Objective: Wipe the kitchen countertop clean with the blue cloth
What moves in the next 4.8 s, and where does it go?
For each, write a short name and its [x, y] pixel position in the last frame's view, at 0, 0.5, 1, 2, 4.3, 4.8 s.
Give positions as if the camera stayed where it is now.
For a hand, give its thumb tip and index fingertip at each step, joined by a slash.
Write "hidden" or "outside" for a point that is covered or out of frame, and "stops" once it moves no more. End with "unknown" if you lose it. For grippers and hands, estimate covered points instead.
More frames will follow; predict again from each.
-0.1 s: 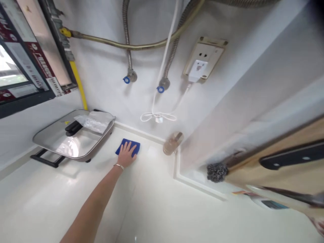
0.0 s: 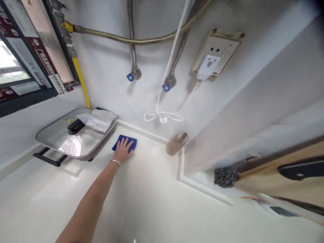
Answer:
blue cloth: [125, 144] [122, 134] [125, 139] outside [261, 209] [263, 209]
left hand: [132, 150]/[133, 141] [128, 139]/[128, 131] [133, 145]/[131, 136] outside unknown

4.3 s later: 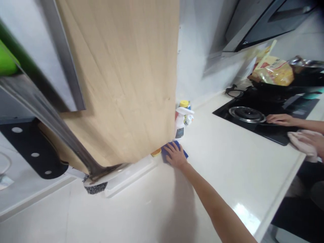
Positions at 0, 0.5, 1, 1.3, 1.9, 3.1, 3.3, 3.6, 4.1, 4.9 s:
blue cloth: [174, 152] [174, 151] [178, 164] [190, 191] outside [232, 212] [209, 198] [174, 180] [137, 221] outside
right hand: [167, 156]/[164, 148] [168, 158]/[163, 149] [172, 170]/[168, 159] [186, 200]/[179, 185] outside/[203, 231] [219, 208]/[221, 192] [198, 197]/[202, 183] [166, 183]/[169, 170] [128, 232]/[129, 208] outside/[144, 239]

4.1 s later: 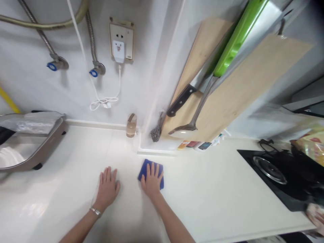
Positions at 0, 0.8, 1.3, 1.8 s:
blue cloth: [151, 174] [147, 193] [164, 177] [162, 181]
right hand: [143, 176]/[149, 164] [153, 187]/[152, 185] [163, 186]/[161, 181] [160, 183]/[158, 172]

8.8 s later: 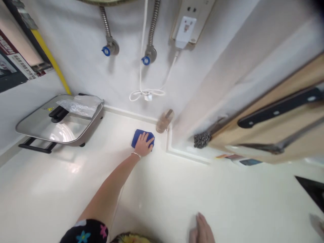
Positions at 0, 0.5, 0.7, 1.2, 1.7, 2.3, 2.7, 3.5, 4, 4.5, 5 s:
blue cloth: [143, 140] [167, 193] [172, 204] [110, 231] outside [115, 218] [178, 223] [161, 201] [147, 167] [154, 143] [155, 143]
left hand: [151, 145]/[154, 138] [178, 207]/[182, 193] [184, 223]/[188, 207] [123, 235]/[126, 215] outside [130, 218]/[128, 200] [191, 241]/[194, 221] [171, 212]/[175, 198] [157, 171]/[158, 161] [163, 147]/[164, 140] [164, 147]/[165, 140]

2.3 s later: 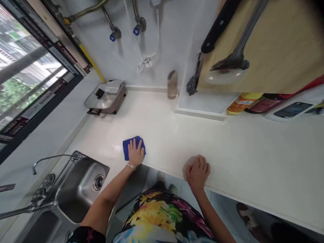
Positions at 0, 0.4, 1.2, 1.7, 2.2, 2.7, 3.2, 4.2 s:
blue cloth: [134, 148] [178, 157] [164, 142] [156, 123] [163, 107] [164, 106] [181, 135] [212, 150]
left hand: [143, 150]/[141, 141] [187, 168]/[191, 156] [172, 149]/[176, 141] [163, 125]/[165, 118] [171, 109]/[173, 103] [172, 108]/[173, 103] [185, 145]/[194, 138] [144, 134]/[140, 129]
right hand: [192, 167]/[196, 157] [198, 167]/[198, 158] [222, 181]/[224, 173] [223, 173]/[224, 170] [221, 173]/[224, 170] [222, 171]/[223, 168] [223, 171]/[223, 168] [207, 150]/[204, 139]

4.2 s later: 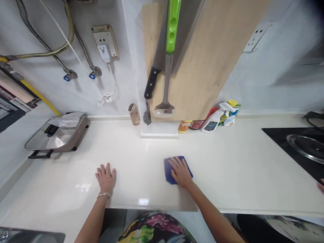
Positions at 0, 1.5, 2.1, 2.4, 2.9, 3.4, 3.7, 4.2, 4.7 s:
blue cloth: [177, 169] [153, 153] [223, 164] [225, 156] [200, 141] [196, 137] [196, 140] [205, 172] [199, 193]
right hand: [173, 171]/[169, 161] [148, 156]/[145, 148] [217, 160]/[220, 152] [220, 150]/[227, 146] [195, 139]/[198, 132] [191, 136]/[190, 130] [191, 140]/[190, 133] [199, 173]/[196, 162] [193, 194]/[190, 180]

